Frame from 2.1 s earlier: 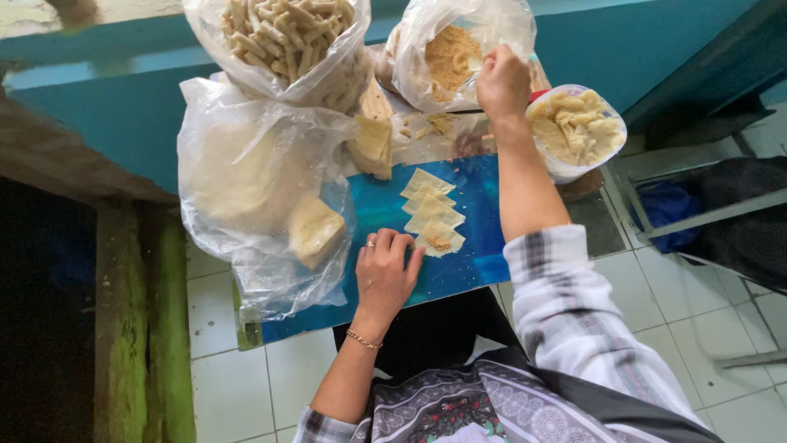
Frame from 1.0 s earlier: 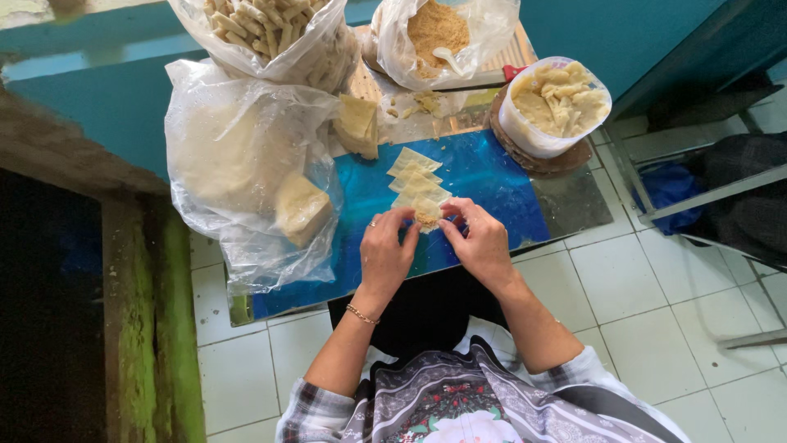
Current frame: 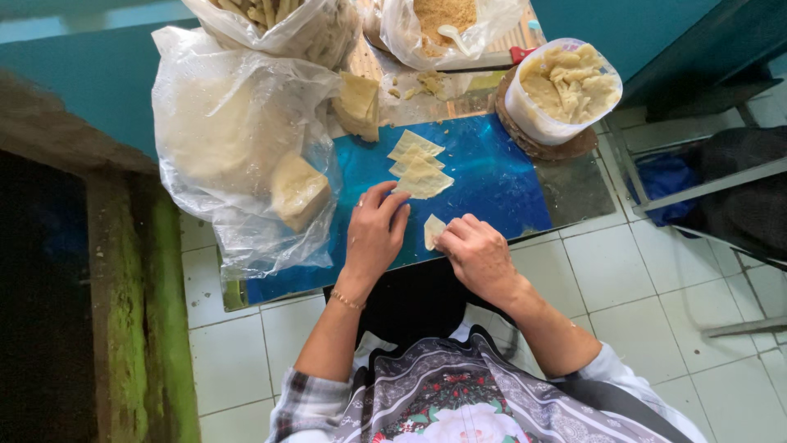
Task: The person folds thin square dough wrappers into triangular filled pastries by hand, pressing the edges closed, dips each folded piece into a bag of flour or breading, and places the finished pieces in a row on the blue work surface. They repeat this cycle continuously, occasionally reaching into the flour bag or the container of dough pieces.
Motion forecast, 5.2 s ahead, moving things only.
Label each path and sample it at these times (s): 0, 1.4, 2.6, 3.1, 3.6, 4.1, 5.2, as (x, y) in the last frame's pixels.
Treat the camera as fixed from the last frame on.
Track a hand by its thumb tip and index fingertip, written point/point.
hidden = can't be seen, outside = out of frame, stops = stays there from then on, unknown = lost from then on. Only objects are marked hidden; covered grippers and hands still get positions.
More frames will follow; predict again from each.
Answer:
thin dough wrapper: (423, 182) (423, 182) (423, 182) (423, 182) (423, 182) (423, 182) (425, 212)
left hand: (407, 208)/(407, 197) (437, 248)/(438, 242) (432, 243)/(439, 236) (434, 238)/(432, 237) (424, 226)/(425, 212) (399, 194)/(391, 185) (399, 221)/(397, 220)
right hand: (446, 249)/(442, 244) (445, 240)/(450, 237) (466, 228)/(440, 226) (468, 235)/(450, 222) (443, 233)/(436, 219) outside (552, 143)/(569, 111)

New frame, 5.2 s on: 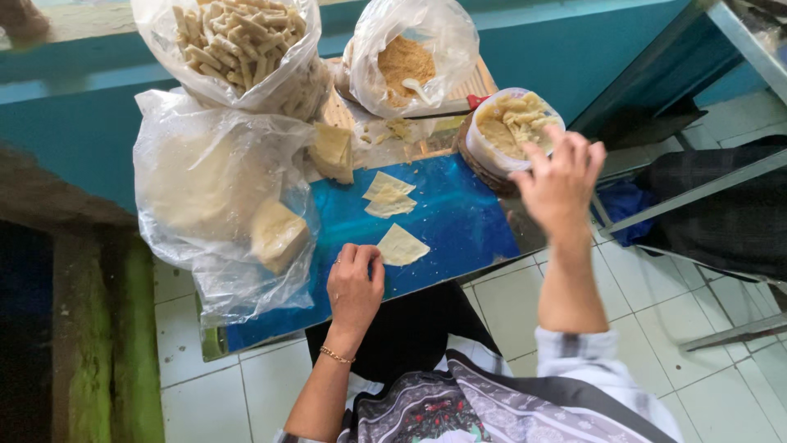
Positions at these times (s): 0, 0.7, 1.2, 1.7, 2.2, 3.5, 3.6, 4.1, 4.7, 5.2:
white plastic spoon: (414, 87) (414, 87) (412, 85) (418, 78) (423, 72) (416, 214) (417, 171) (406, 74) stops
right hand: (512, 177)/(524, 149) (426, 239)/(393, 225) (425, 92)/(423, 85) (412, 70)/(414, 76) (432, 66)/(433, 67) (434, 213)/(431, 211) (438, 171)/(434, 170) (418, 189)/(421, 187) (418, 251)/(425, 243) (413, 254)/(414, 244)

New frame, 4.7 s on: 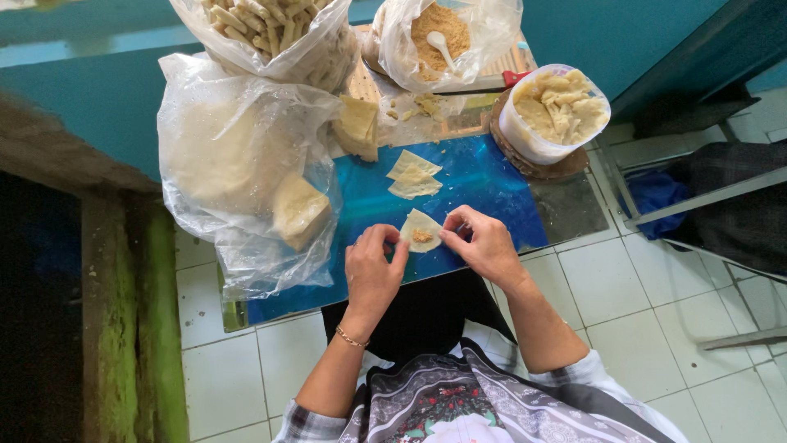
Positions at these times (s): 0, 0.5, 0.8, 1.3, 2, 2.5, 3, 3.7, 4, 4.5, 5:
left hand: (406, 244)/(398, 238) (402, 245)/(395, 243) (411, 243)/(403, 237) (409, 243)/(414, 238) (409, 239)/(408, 237) (413, 244)/(406, 246) (413, 239)/(410, 238) (414, 241)/(413, 238) (413, 241)/(413, 238) (398, 232)/(402, 222) (394, 210)/(393, 202)
right hand: (440, 234)/(448, 227) (435, 238)/(437, 227) (435, 245)/(435, 230) (431, 247)/(422, 234) (426, 254)/(426, 244) (428, 246)/(428, 244) (425, 248)/(425, 236) (440, 228)/(427, 224) (429, 236)/(426, 229) (413, 153)/(406, 139) (418, 155)/(429, 148)

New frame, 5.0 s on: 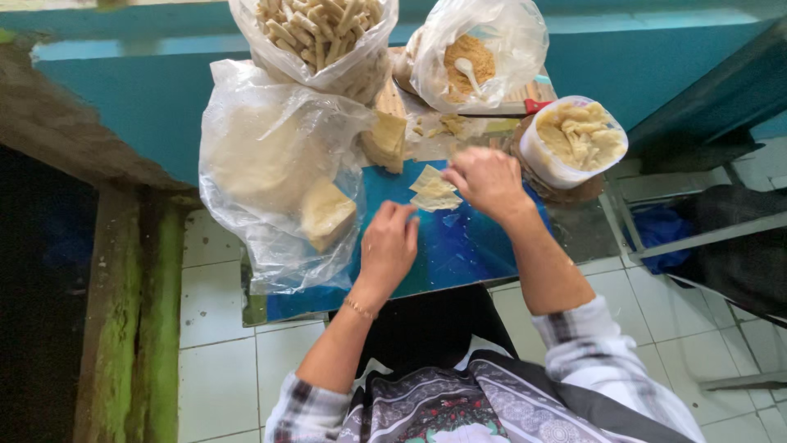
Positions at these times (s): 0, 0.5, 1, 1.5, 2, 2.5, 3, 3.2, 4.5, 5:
white plastic spoon: (466, 70) (466, 70) (466, 70) (466, 70) (466, 70) (465, 69) hidden hidden (459, 237) (480, 113)
thin dough wrapper: (435, 199) (433, 198) (446, 238) (449, 244) stops
thin dough wrapper: (432, 182) (432, 180) (445, 216) (455, 224) (441, 222) (453, 222) stops
left hand: (414, 222)/(413, 213) (418, 189)/(405, 184) (429, 229)/(419, 219) (433, 242)/(426, 229) (437, 247)/(438, 235) (440, 245)/(439, 238) (443, 247)/(438, 234) (440, 245)/(437, 233) (436, 260)/(449, 245) (424, 246)/(428, 234)
right hand: (440, 171)/(450, 165) (441, 190)/(453, 181) (459, 234)/(470, 219) (562, 176)/(567, 167) (463, 236)/(441, 216) (475, 76)/(478, 72) (474, 44)/(473, 47) (470, 56)/(467, 58) (480, 239)/(470, 229) (504, 120)/(499, 120)

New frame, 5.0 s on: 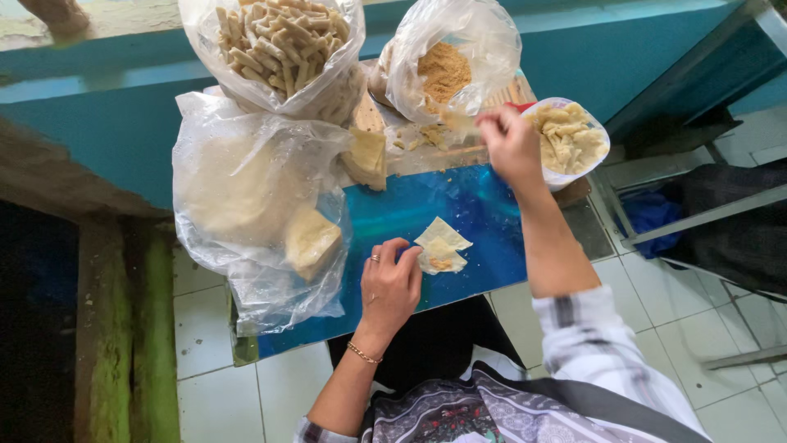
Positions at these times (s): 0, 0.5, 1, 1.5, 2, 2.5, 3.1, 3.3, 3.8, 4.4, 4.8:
white plastic spoon: (460, 122) (448, 84) stops
thin dough wrapper: (441, 258) (441, 258) (438, 261) (438, 267) (437, 266) (437, 273) (438, 276) (437, 274) (444, 273) stops
left hand: (415, 262)/(417, 250) (422, 267)/(412, 262) (421, 266)/(413, 265) (427, 275)/(425, 268) (428, 282)/(428, 276) (433, 285)/(428, 285) (433, 292)/(436, 288) (434, 283)/(429, 281) (433, 280)/(433, 281) stops
right hand: (485, 126)/(480, 127) (468, 208)/(471, 211) (456, 263)/(465, 260) (447, 275)/(448, 266) (444, 287)/(444, 267) (442, 286)/(446, 282) (441, 283)/(447, 280) (443, 282)/(447, 277) (454, 274)/(443, 266) (505, 228)/(504, 208) (553, 180)/(562, 176)

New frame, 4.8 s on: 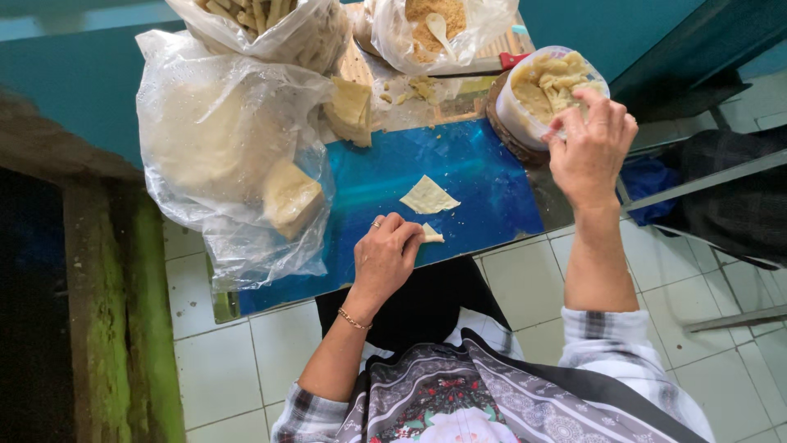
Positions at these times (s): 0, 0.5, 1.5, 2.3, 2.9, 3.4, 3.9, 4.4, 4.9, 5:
white plastic spoon: (439, 28) (439, 28) (439, 28) (439, 28) (439, 28) (434, 21) (442, 22) outside (428, 31) (436, 32)
thin dough wrapper: (429, 197) (429, 197) (429, 197) (435, 197) (421, 211) stops
left hand: (422, 235)/(418, 236) (423, 236)/(418, 236) (420, 229)/(418, 226) (414, 201)/(409, 199) (402, 215)/(397, 217) stops
right hand: (547, 138)/(557, 133) (499, 180)/(488, 176) (428, 242)/(430, 227) (420, 126)/(428, 126) (450, 76)/(448, 78) (437, 32)/(451, 23) (460, 19)/(458, 25) (450, 9)/outside (440, 34)/(435, 34) (450, 26)/(446, 25)

